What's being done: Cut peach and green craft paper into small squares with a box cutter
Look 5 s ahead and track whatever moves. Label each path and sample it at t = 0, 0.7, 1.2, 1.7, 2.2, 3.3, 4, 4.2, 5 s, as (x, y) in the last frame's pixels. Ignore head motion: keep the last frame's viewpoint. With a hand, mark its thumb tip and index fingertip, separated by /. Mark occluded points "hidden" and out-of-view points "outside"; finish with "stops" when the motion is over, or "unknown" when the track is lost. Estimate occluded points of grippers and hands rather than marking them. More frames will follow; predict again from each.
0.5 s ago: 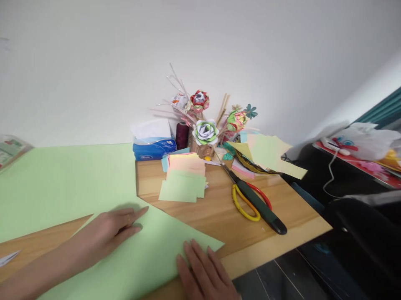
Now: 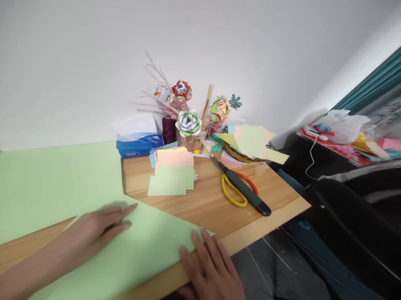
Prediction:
folded green paper sheet: (128, 252) (129, 248) (130, 249) (129, 250) (129, 247) (125, 250) (122, 250) (122, 249) (118, 250)
left hand: (128, 224)/(137, 206) (124, 226)/(133, 205) (127, 221)/(138, 204) (127, 221)/(139, 205) (119, 228)/(130, 206) (121, 224)/(133, 207) (123, 225)/(131, 205) (122, 225)/(130, 205) (129, 219)/(136, 202)
right hand: (176, 289)/(180, 246) (185, 287)/(192, 243) (189, 278)/(193, 243) unknown

